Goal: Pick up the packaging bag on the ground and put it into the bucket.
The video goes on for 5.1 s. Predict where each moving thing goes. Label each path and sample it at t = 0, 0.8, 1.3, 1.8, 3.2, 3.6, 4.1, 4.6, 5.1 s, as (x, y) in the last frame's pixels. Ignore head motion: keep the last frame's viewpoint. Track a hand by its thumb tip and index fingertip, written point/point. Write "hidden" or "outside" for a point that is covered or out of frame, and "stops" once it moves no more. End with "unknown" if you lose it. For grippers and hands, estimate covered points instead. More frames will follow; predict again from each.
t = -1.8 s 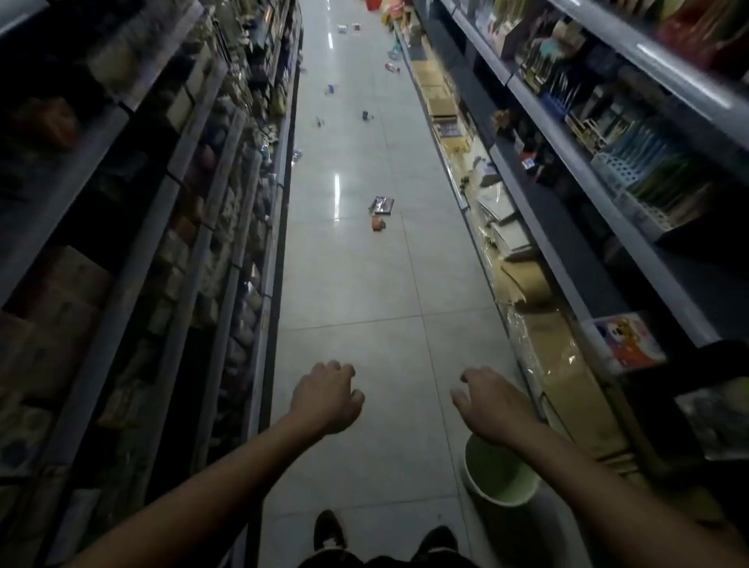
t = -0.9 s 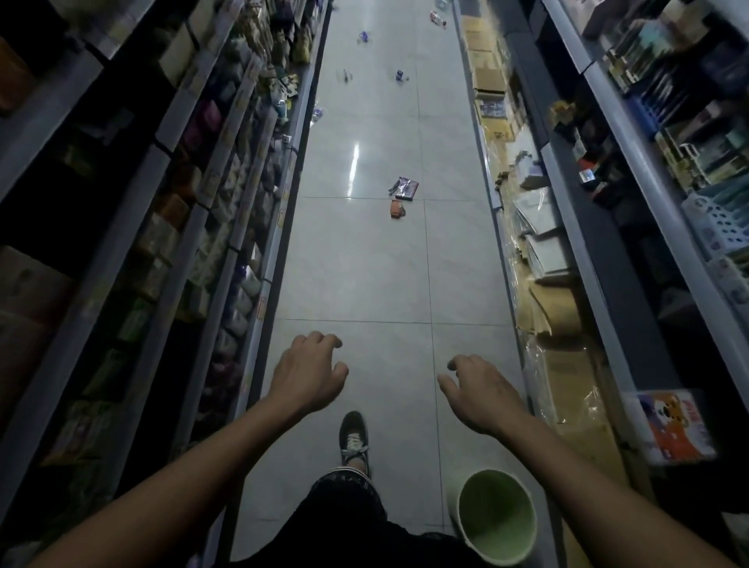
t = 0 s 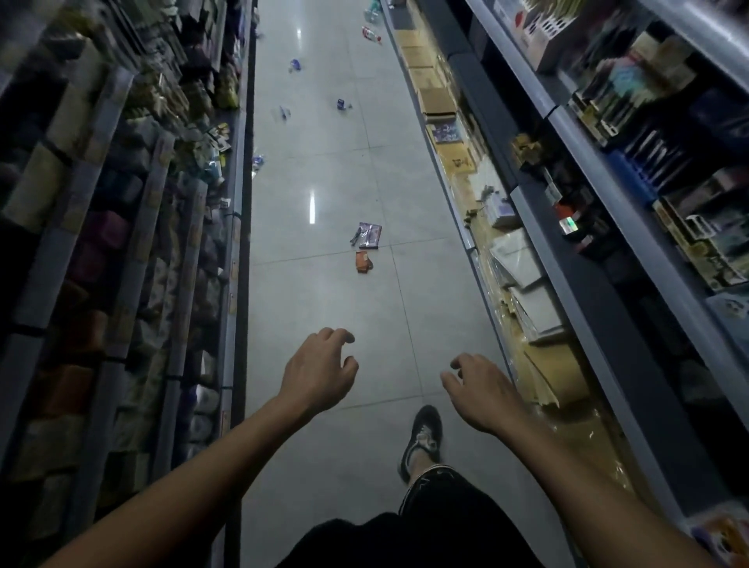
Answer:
purple foil snack bag: (367, 235) (367, 235) (367, 235) (367, 235) (364, 231) (366, 227) (366, 170) (373, 69) (401, 38)
small orange wrapper: (363, 262) (363, 262) (363, 262) (363, 262) (367, 256) (363, 243) (359, 171) (354, 62) (370, 8)
left hand: (352, 352)/(351, 334) (338, 200)/(329, 191) (323, 132)/(318, 127) (346, 94)/(341, 93) (372, 248)/(359, 245) (364, 234)/(354, 233) (362, 161)/(352, 156) (356, 59)/(348, 44) (363, 11)/outside
right hand: (444, 368)/(453, 362) (411, 193)/(417, 197) (389, 130)/(397, 138) (402, 93)/(407, 102) (364, 241)/(364, 224) (372, 229)/(371, 221) (371, 170)/(368, 164) (382, 71)/(385, 62) (398, 42)/(407, 36)

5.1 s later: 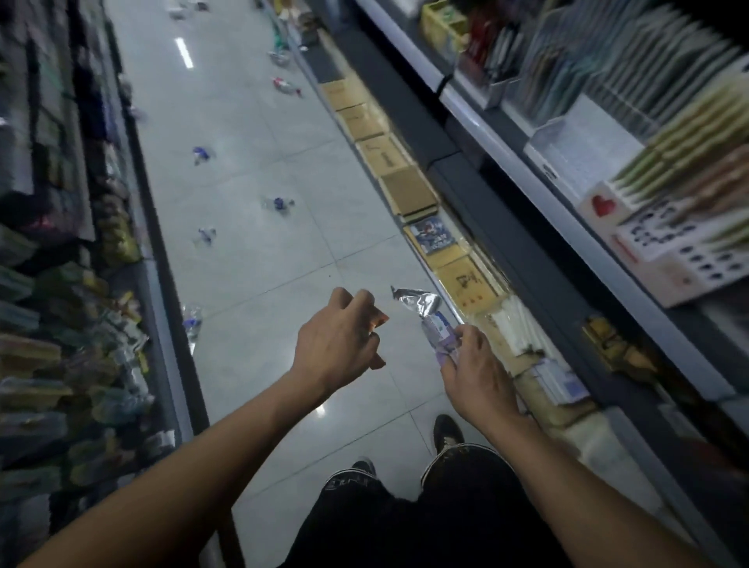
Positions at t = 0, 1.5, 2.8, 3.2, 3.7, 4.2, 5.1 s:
purple foil snack bag: (434, 323) outside hidden hidden hidden hidden outside
small orange wrapper: (377, 321) outside hidden hidden hidden hidden hidden
left hand: (368, 336)/(369, 313) outside unknown
right hand: (441, 352)/(454, 337) outside unknown

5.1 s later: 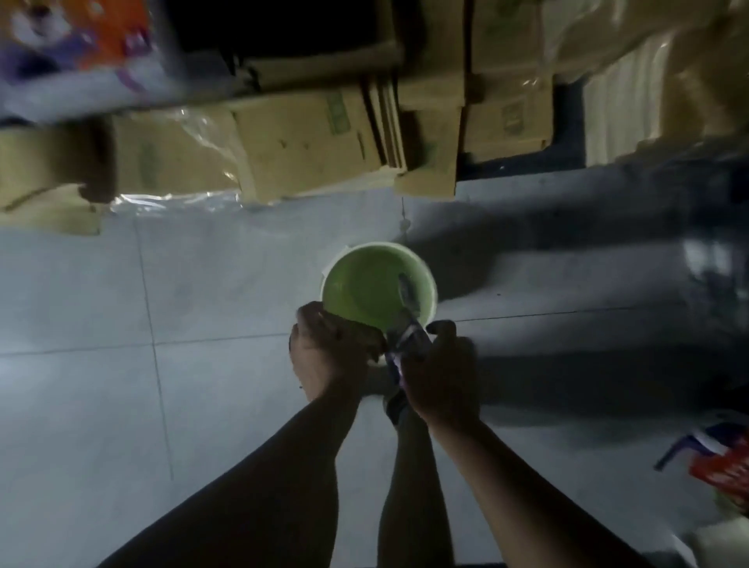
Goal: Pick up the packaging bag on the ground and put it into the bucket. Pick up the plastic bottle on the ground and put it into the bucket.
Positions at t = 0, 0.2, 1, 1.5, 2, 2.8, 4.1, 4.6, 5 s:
purple foil snack bag: (407, 330) (399, 307) (374, 293) (374, 293) (374, 293) hidden hidden hidden hidden
left hand: (347, 329)/(329, 308) (356, 309)/(337, 297) (343, 326)/(335, 293) (15, 426)/(34, 315) unknown
right hand: (409, 341)/(433, 327) (400, 308)/(412, 308) (392, 347)/(416, 316) (277, 499)/(365, 382) unknown

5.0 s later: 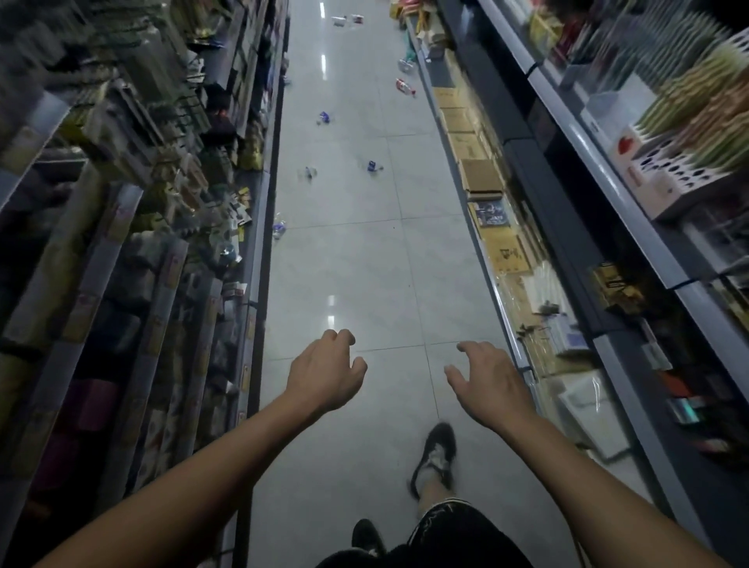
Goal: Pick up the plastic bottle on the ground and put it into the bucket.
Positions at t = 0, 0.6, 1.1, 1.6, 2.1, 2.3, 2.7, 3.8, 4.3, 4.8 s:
left hand: (358, 351)/(351, 334) (386, 223)/(376, 218) (340, 147)/(331, 146) (342, 86)/(337, 88) (357, 45)/(351, 49) (341, 41)/(334, 46) (296, 39)/(289, 46) (287, 92)/(283, 98) (304, 162)/(300, 166) (295, 190)/(289, 191)
right hand: (449, 361)/(461, 341) (463, 219)/(466, 209) (399, 137)/(404, 132) (398, 90)/(405, 91) (402, 50)/(406, 54) (383, 39)/(385, 42) (332, 28)/(333, 30) (308, 86)/(307, 90) (312, 156)/(309, 153) (305, 174)/(299, 167)

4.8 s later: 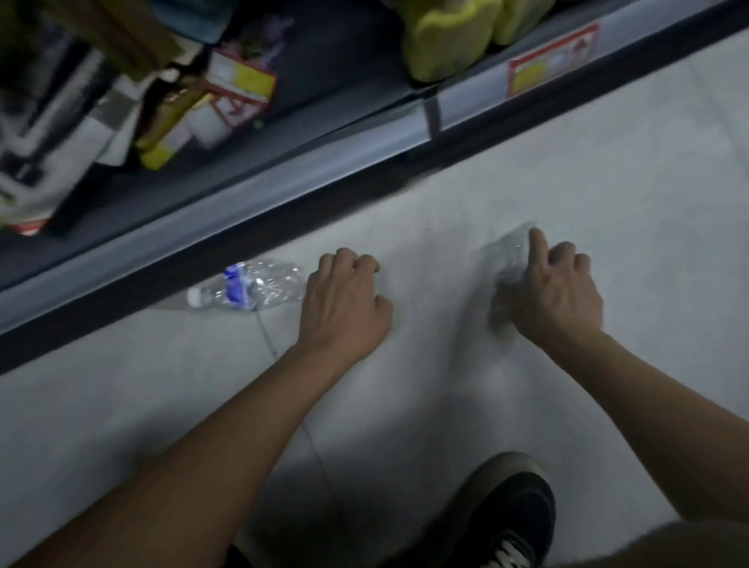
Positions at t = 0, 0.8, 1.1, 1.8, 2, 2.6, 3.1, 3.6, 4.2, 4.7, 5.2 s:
clear plastic bottle with blue label: (252, 286) (287, 294) (302, 316) hidden hidden hidden hidden hidden hidden hidden hidden
crushed clear bottle with blue label: (515, 260) (400, 296) (435, 313) hidden hidden hidden hidden hidden hidden hidden hidden
left hand: (376, 294)/(373, 264) (269, 323)/(257, 286) (272, 361)/(255, 302) unknown
right hand: (504, 281)/(538, 232) (376, 326)/(401, 295) (435, 369)/(442, 320) unknown

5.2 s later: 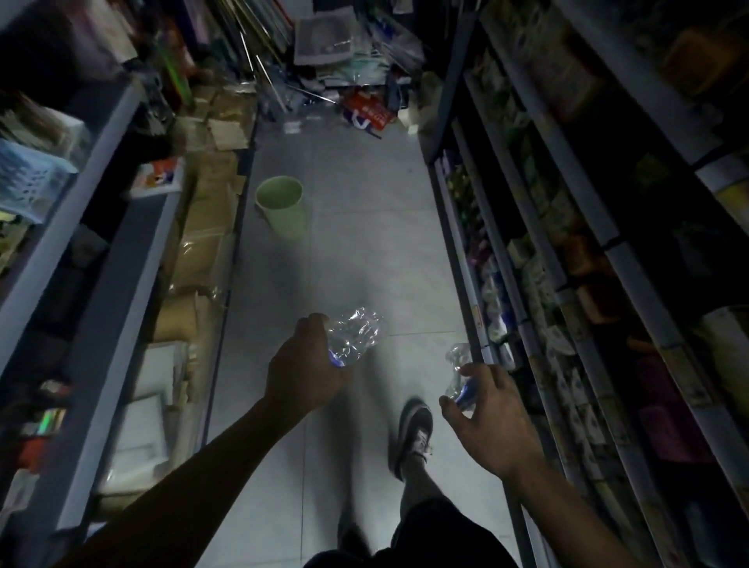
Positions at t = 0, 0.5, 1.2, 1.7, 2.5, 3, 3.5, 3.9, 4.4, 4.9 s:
clear plastic bottle with blue label: (352, 335) (361, 206) (281, 101) (301, 59) (254, 37) (231, 76) (261, 153) (265, 165) (265, 165) hidden
crushed clear bottle with blue label: (461, 378) (445, 221) (348, 106) (357, 67) (302, 37) (264, 63) (271, 137) (264, 148) (264, 148) hidden
left hand: (353, 366)/(331, 323) (368, 229)/(338, 196) (289, 118)/(262, 97) (307, 74)/(284, 54) (269, 35)/(239, 44) (243, 70)/(224, 88) (271, 146)/(265, 164) (282, 171)/(273, 190) (260, 133)/(254, 141) (243, 65)/(231, 75)
right hand: (445, 399)/(459, 374) (434, 240)/(442, 222) (342, 124)/(347, 109) (349, 84)/(356, 70) (302, 47)/(300, 40) (267, 68)/(266, 67) (269, 139)/(272, 142) (278, 168)/(279, 169) (266, 127)/(265, 132) (244, 56)/(233, 63)

